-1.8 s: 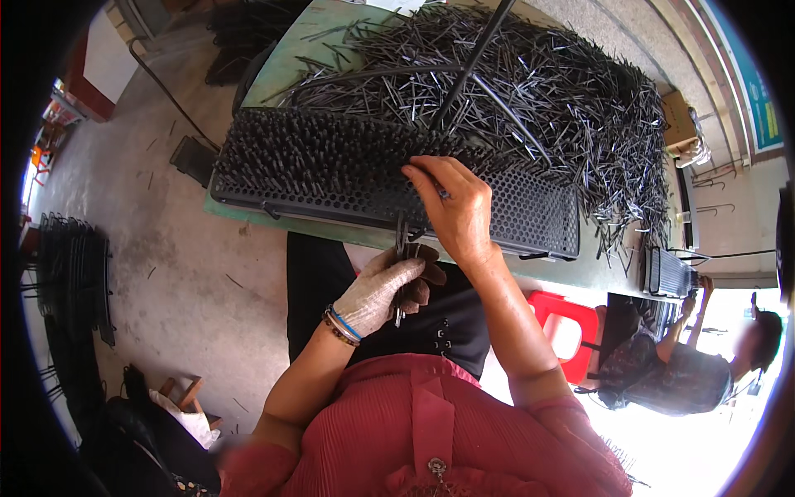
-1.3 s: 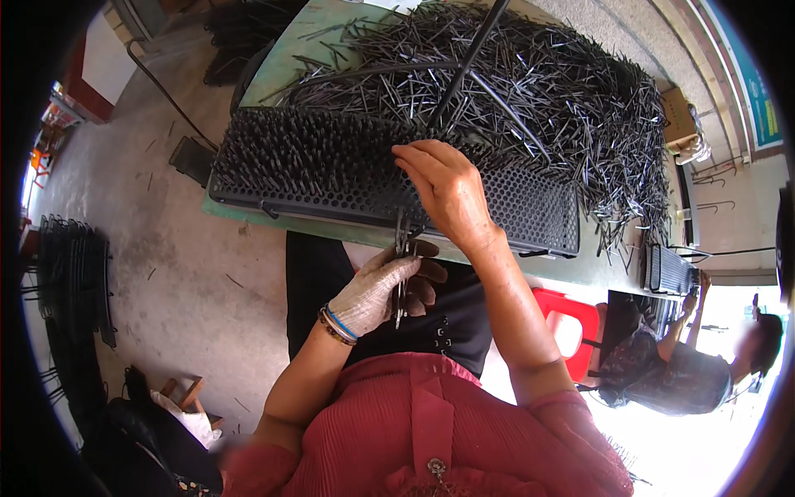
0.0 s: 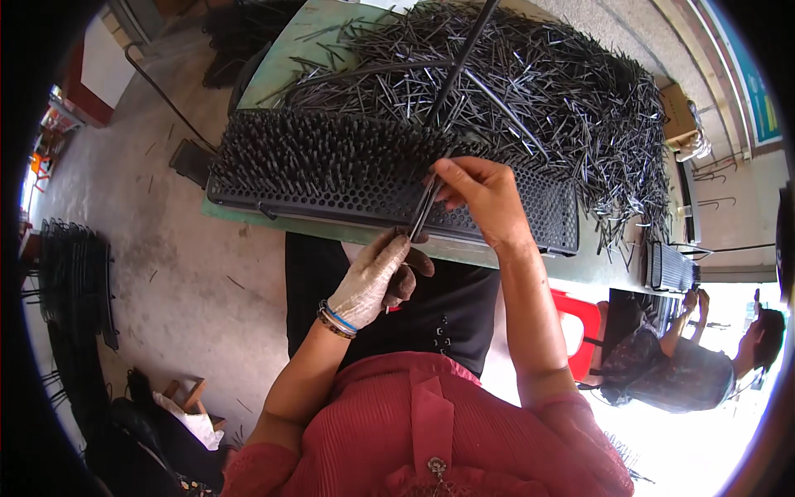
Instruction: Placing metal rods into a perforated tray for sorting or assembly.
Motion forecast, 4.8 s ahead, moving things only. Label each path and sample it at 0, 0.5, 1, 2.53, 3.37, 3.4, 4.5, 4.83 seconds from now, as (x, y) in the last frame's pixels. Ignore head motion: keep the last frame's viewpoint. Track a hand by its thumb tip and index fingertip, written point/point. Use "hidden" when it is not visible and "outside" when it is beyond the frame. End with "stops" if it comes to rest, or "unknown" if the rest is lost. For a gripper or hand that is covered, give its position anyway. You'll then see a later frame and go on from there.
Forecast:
bundle of thin metal rods: (397, 267) (399, 268) (396, 265) (399, 266) (407, 269) (408, 269) (413, 262) (414, 260)
few thin metal rods: (426, 203) (426, 169) (426, 155) hidden hidden hidden hidden hidden
few thin metal rods: hidden hidden hidden hidden hidden hidden (445, 232) (457, 158)
left hand: (406, 239)/(423, 242) (409, 245)/(421, 259) (405, 255)/(412, 265) (411, 257)/(419, 267) (419, 263)/(434, 261) (420, 262)/(434, 260) (431, 253)/(447, 258) (431, 255)/(446, 261)
right hand: (445, 161)/(436, 168) (446, 144)/(444, 137) (428, 165)/(436, 151) (424, 190)/(427, 174) (444, 167)/(453, 154) (442, 168)/(450, 156) (460, 206)/(453, 206) (471, 159)/(472, 146)

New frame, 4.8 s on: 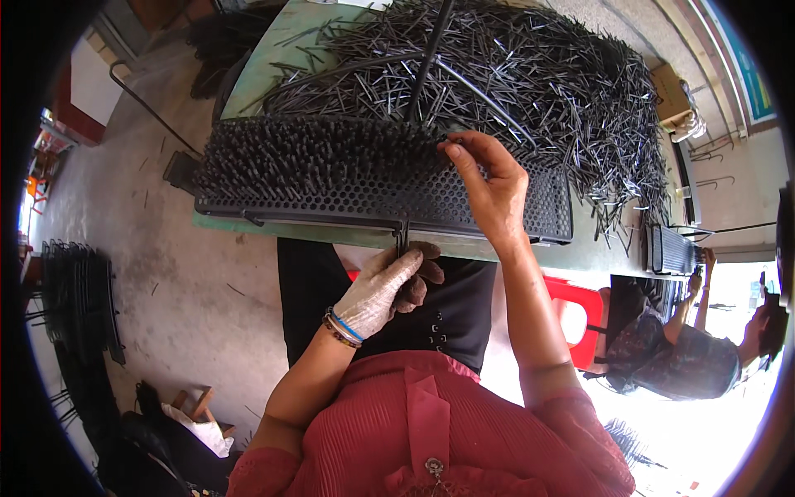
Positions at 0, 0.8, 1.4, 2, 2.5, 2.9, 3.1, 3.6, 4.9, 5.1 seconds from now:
bundle of thin metal rods: (401, 258) (400, 264) (403, 265) (399, 260) (400, 261) (386, 258) (383, 257) (382, 252) (387, 247) (408, 179)
left hand: (417, 252)/(434, 257) (413, 262)/(433, 257) (416, 265)/(432, 265) (410, 256)/(429, 256) (413, 263)/(436, 269) (394, 258)/(416, 255) (393, 257)/(414, 252) (390, 253)/(410, 247) (389, 257)/(416, 253) (393, 258)/(417, 253)
right hand: (452, 151)/(453, 138) (438, 162)/(439, 148) (425, 173)/(423, 153) (426, 166)/(422, 146) (407, 225)/(405, 223) (407, 195)/(404, 192) (395, 209)/(392, 208) (403, 147)/(403, 142) (390, 220)/(387, 220) (422, 161)/(415, 157)

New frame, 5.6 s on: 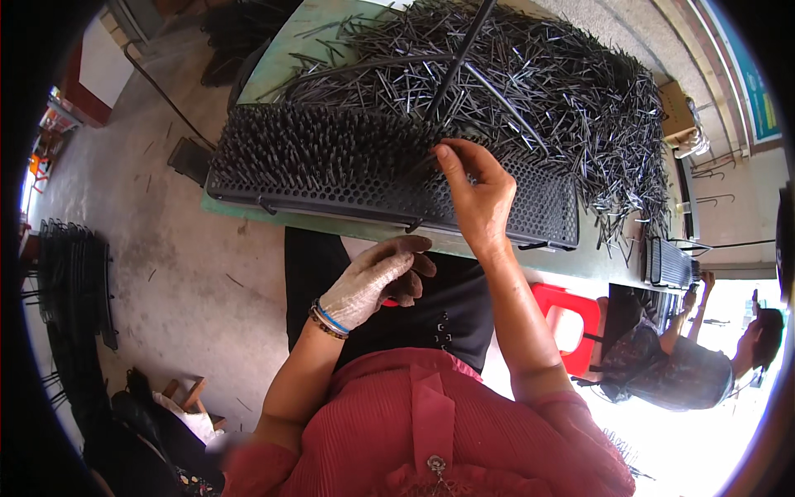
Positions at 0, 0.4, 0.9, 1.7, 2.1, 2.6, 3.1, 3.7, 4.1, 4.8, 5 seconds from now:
black perforated tray with hook: (390, 173) (390, 173) (390, 173) (390, 173) (410, 172) (403, 178) (413, 216) stops
left hand: (409, 252)/(428, 247) (404, 253)/(420, 245) (402, 254)/(418, 245) (232, 186)/(199, 173) (221, 170)/(205, 155) (185, 143)/(175, 131) (441, 69)/(481, 32) (466, 73)/(486, 41) (447, 39)/(464, 11) (415, 67)/(417, 19) (404, 52)/(419, 23)
right hand: (440, 153)/(446, 144) (440, 160)/(448, 149) (417, 170)/(421, 154) (554, 212)/(559, 201) (570, 203)/(576, 197) (581, 215)/(574, 207) (583, 232)/(582, 230) stops

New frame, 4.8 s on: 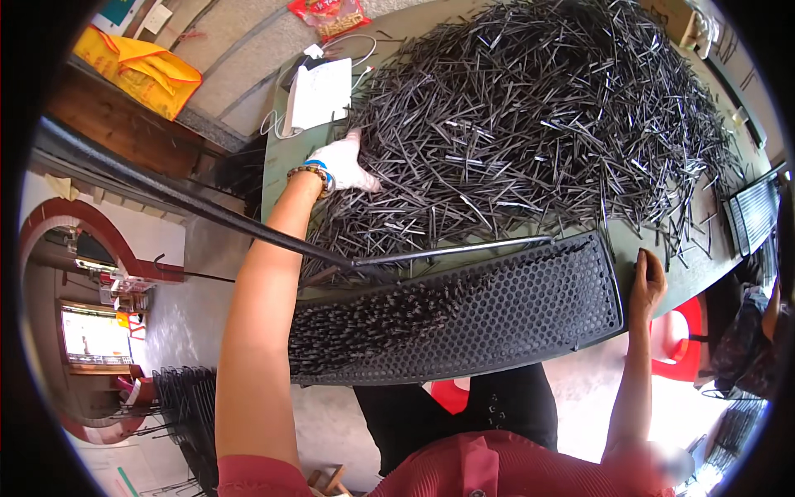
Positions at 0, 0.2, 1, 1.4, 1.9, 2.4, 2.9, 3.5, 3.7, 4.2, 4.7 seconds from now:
bundle of thin metal rods: hidden hidden hidden hidden hidden hidden hidden hidden (314, 211) (267, 188) (276, 185)
left hand: (377, 190)/(354, 130) (357, 185)/(357, 135) (368, 199)/(351, 174) (335, 190)/(341, 166) (306, 209)/(300, 179) (328, 222)/(304, 208) (325, 185)/(316, 178) (328, 230)/(321, 193) (326, 229)/(315, 202) (284, 181)/(280, 176) (303, 184)/(291, 172)

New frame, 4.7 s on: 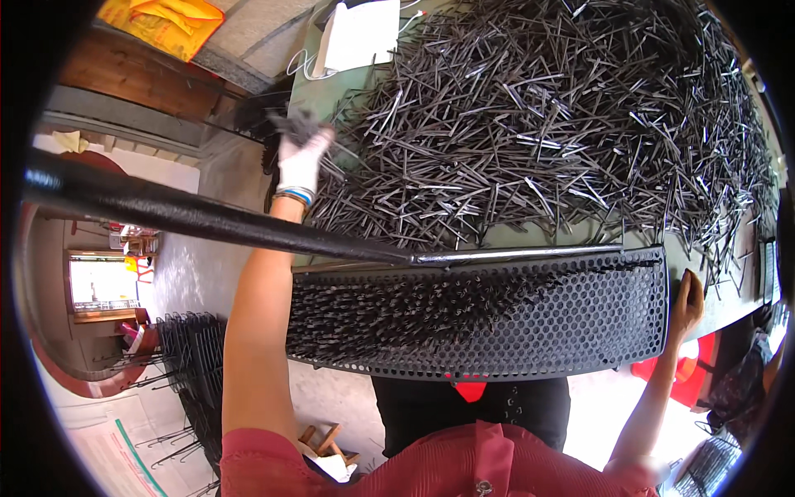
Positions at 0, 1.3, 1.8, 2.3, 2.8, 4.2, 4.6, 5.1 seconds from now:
bundle of thin metal rods: (301, 130) (312, 134) (251, 130) (418, 416) (482, 425) (510, 404) stops
left hand: (333, 132)/(319, 117) (343, 111)/(332, 111) (245, 102)/(257, 106) (429, 417)/(446, 391) (500, 430)/(518, 409) (528, 405)/(541, 392) (525, 405)/(539, 390) (530, 412)/(542, 393)
right hand: (688, 276)/(688, 270) (687, 277)/(686, 271) (686, 270)/(686, 263) (704, 298)/(702, 283) (558, 389)/(547, 371) (600, 256)/(612, 243) (580, 277)/(592, 265) (538, 369)/(543, 360)

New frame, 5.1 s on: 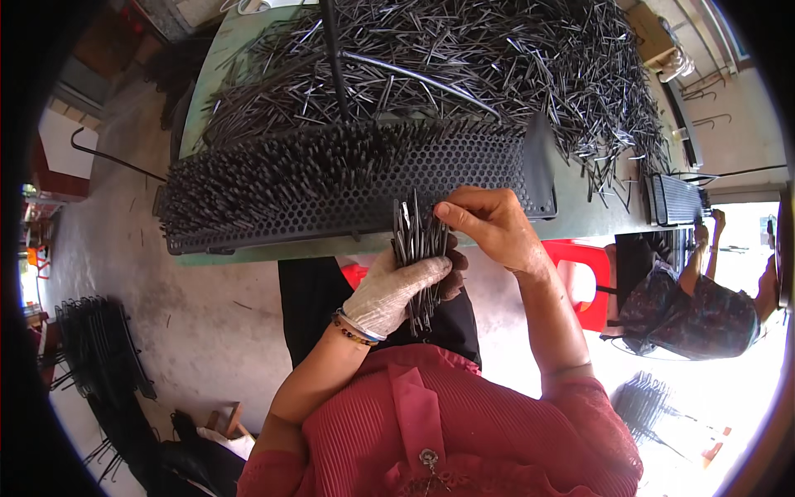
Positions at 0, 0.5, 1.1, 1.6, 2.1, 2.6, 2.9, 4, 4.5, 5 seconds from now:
few thin metal rods: (440, 234) (452, 219) (474, 178) (488, 113) (485, 117) hidden hidden hidden hidden hidden
right hand: (441, 210)/(443, 214) (470, 178)/(461, 186) (505, 144)/(489, 147) (502, 95)/(500, 92) (498, 108)/(496, 103) (481, 122)/(482, 108) (472, 125)/(475, 110) (521, 109)/(519, 104) (511, 115)/(515, 106) (493, 128)/(498, 116)

